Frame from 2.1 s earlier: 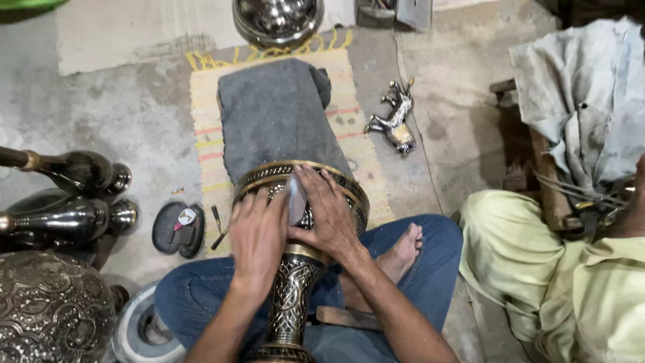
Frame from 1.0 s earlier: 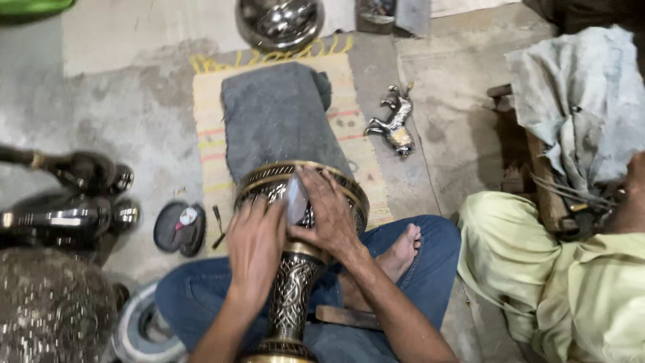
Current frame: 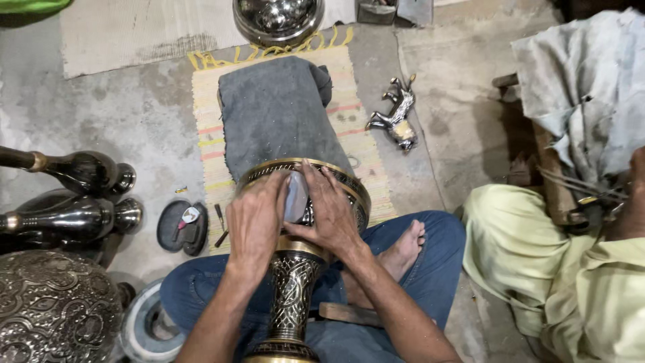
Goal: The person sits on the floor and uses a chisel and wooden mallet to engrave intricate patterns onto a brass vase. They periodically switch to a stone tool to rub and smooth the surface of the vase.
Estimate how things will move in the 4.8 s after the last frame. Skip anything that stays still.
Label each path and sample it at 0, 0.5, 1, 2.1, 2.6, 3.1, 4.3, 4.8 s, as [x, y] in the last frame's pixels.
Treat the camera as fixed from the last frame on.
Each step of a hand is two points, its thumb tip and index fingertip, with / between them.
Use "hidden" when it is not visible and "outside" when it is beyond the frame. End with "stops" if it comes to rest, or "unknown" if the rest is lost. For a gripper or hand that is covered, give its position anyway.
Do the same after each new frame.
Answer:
gray rectangular whetstone: [295, 197] [295, 195] [291, 197] [282, 116] stops
small metal chisel: hidden hidden hidden [253, 220] [249, 199] [273, 179] [304, 161] [307, 158]
wooden mallet stick: [356, 315] [356, 315] [356, 315] [356, 315] [367, 314] [384, 217] [380, 112] [369, 91]
left hand: [282, 185]/[282, 177] [285, 193]/[282, 184] [285, 200]/[282, 190] [264, 219]/[268, 212] [262, 204]/[254, 186] [282, 189]/[276, 170] [317, 173]/[308, 165] [320, 171]/[308, 158]
right hand: [282, 227]/[307, 162] [283, 232]/[301, 166] [279, 230]/[302, 164] [348, 214]/[359, 196] [357, 323]/[362, 300] [385, 245]/[401, 227] [375, 135]/[366, 112] [362, 119]/[368, 98]

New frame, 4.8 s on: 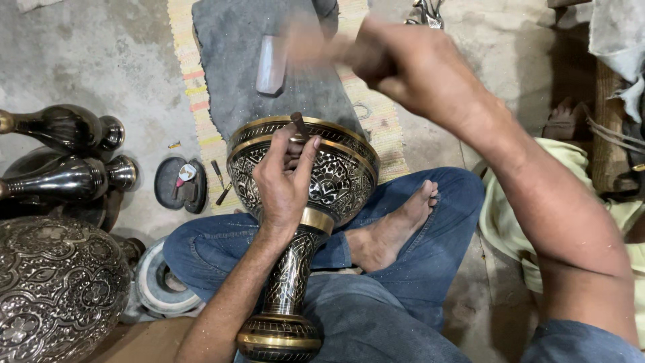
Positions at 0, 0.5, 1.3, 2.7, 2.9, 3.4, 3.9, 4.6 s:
small metal chisel: [299, 126] [301, 126] [302, 129] [296, 125] [309, 108] [343, 119] [347, 123] [348, 125]
wooden mallet stick: [358, 54] [380, 31] [385, 87] [390, 89] [399, 99] [404, 125] [445, 113] [430, 119]
left hand: [315, 141]/[301, 126] [314, 141]/[300, 123] [314, 142]/[301, 122] [306, 138]/[293, 120] [318, 131]/[313, 106] [337, 144]/[337, 121] [340, 145]/[341, 122] [341, 147]/[343, 121]
right hand: [364, 75]/[372, 44] [372, 64]/[386, 36] [383, 96]/[379, 65] [393, 87]/[385, 63] [388, 131]/[406, 99] [387, 144]/[397, 121] [408, 134]/[416, 123] [405, 151]/[416, 136]

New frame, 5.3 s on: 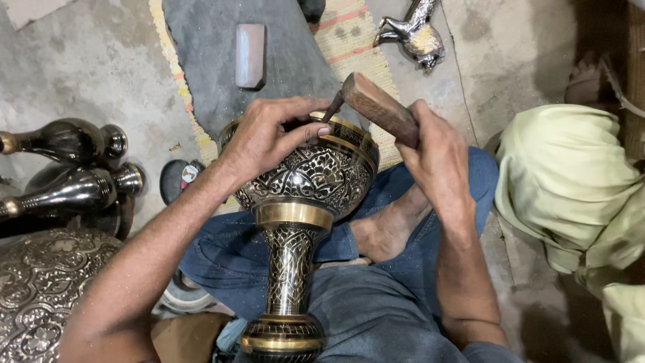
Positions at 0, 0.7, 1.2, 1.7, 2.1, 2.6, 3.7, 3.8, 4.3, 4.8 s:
small metal chisel: [332, 109] [333, 109] [340, 125] [339, 108] [343, 114] [339, 124] [287, 127] [287, 128] [289, 138] [288, 122]
wooden mallet stick: [389, 114] [412, 95] [423, 120] [402, 111] [397, 116] [396, 140] [340, 60] [349, 62] [380, 62] [355, 64]
left hand: [325, 134]/[328, 106] [324, 133]/[327, 104] [324, 145]/[334, 119] [332, 134]/[333, 105] [333, 138]/[339, 113] [329, 139]/[337, 115] [303, 139]/[283, 124] [302, 137]/[284, 124] [302, 136]/[285, 127] [301, 137]/[284, 116]
right hand: [398, 138]/[407, 120] [400, 138]/[410, 119] [405, 135]/[415, 117] [403, 137]/[412, 105] [404, 125]/[418, 108] [405, 152]/[416, 135] [352, 63]/[353, 32] [357, 70]/[348, 33] [375, 66]/[363, 45] [375, 77]/[372, 47]

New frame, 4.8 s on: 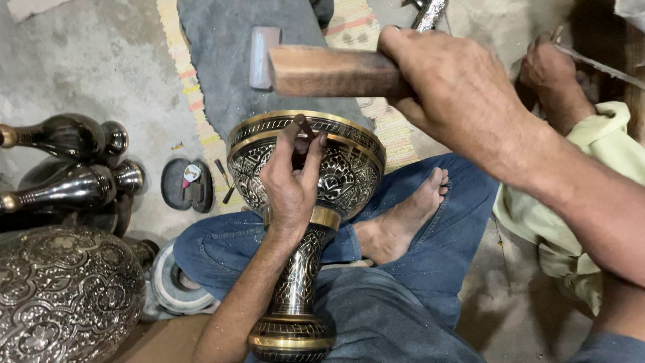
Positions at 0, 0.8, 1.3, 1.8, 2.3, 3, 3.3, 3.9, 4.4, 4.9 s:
small metal chisel: [305, 128] [305, 125] [302, 132] [303, 133] [313, 128] [319, 130] [321, 122] [323, 121] [320, 123] [318, 129]
wooden mallet stick: [378, 76] [380, 77] [392, 74] [384, 71] [401, 75] [417, 74] [397, 83] [399, 82] [409, 79] [418, 76]
left hand: [318, 143]/[301, 122] [317, 140]/[301, 116] [315, 144]/[299, 127] [319, 142]/[302, 133] [323, 141]/[313, 128] [327, 141]/[315, 122] [328, 140]/[317, 125] [330, 140]/[319, 119] stops
right hand: [396, 88]/[396, 60] [395, 93]/[397, 63] [393, 83]/[399, 51] [388, 74]/[384, 56] [398, 85]/[398, 55] [413, 85]/[412, 51] [406, 91]/[412, 62] [411, 97]/[417, 64] [420, 92]/[424, 63] [419, 81]/[414, 54]

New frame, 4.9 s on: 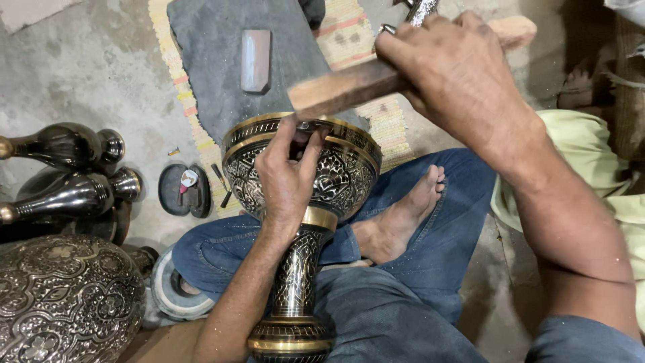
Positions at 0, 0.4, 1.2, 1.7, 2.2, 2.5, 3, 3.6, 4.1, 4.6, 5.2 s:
engraved black and brass vase: [299, 212] [299, 212] [299, 212] [278, 218] [282, 220] [276, 220] [292, 207] [303, 200] stops
small metal chisel: [305, 126] [312, 118] [305, 124] [206, 278] [215, 275] [229, 299] [206, 338] [230, 162] [276, 102] [278, 101] [282, 99]
wooden mallet stick: [401, 70] [390, 68] [406, 87] [377, 149] [373, 168] [359, 123] [371, 132] [399, 112] [352, 59] [340, 20] [335, 39]
left hand: [318, 133]/[305, 113] [319, 132]/[308, 116] [316, 129]/[302, 107] [210, 275]/[204, 261] [218, 278]/[215, 259] [228, 299]/[231, 276] [218, 335]/[214, 315] [247, 168]/[238, 148] [293, 116]/[276, 99] [291, 117]/[281, 106] [294, 118]/[278, 99]
right hand: [402, 74]/[397, 48] [404, 76]/[396, 44] [409, 99]/[408, 65] [356, 145]/[362, 149] [359, 155]/[357, 156] [338, 137]/[352, 124] [350, 138]/[361, 139] [374, 129]/[388, 113] [360, 82]/[330, 30] [344, 41]/[327, 2] [355, 52]/[342, 26]

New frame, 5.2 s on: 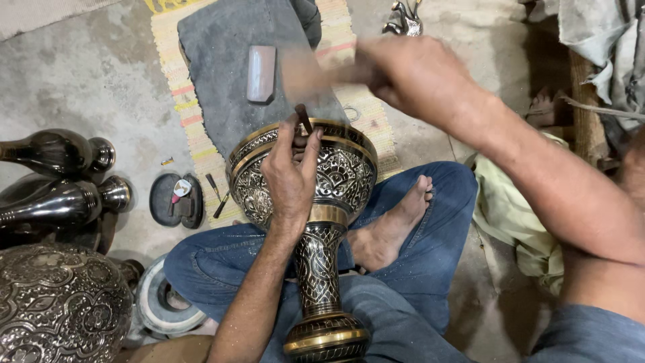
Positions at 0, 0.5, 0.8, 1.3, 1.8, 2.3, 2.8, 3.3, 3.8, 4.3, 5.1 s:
small metal chisel: [304, 119] [308, 127] [307, 119] [309, 126] [299, 122] [294, 128] [280, 125] [312, 122] [312, 121] [315, 130] [315, 128]
wooden mallet stick: [361, 71] [380, 76] [367, 62] [383, 83] [372, 69] [349, 70] [370, 76] [391, 74] [384, 75] [392, 82] [390, 87]
left hand: [314, 135]/[301, 119] [315, 137]/[298, 114] [317, 138]/[304, 120] [316, 136]/[300, 117] [307, 140]/[295, 122] [309, 143]/[292, 128] [295, 135]/[284, 123] [322, 135]/[309, 126] [323, 139]/[310, 122] [320, 138]/[309, 123] [319, 136]/[305, 117]
right hand: [376, 81]/[369, 61] [381, 83]/[374, 57] [376, 91]/[379, 63] [385, 90]/[378, 65] [378, 81]/[379, 56] [363, 87]/[358, 57] [377, 90]/[372, 58] [388, 81]/[387, 60] [389, 81]/[390, 64] [387, 87]/[388, 64] [389, 93]/[385, 67]

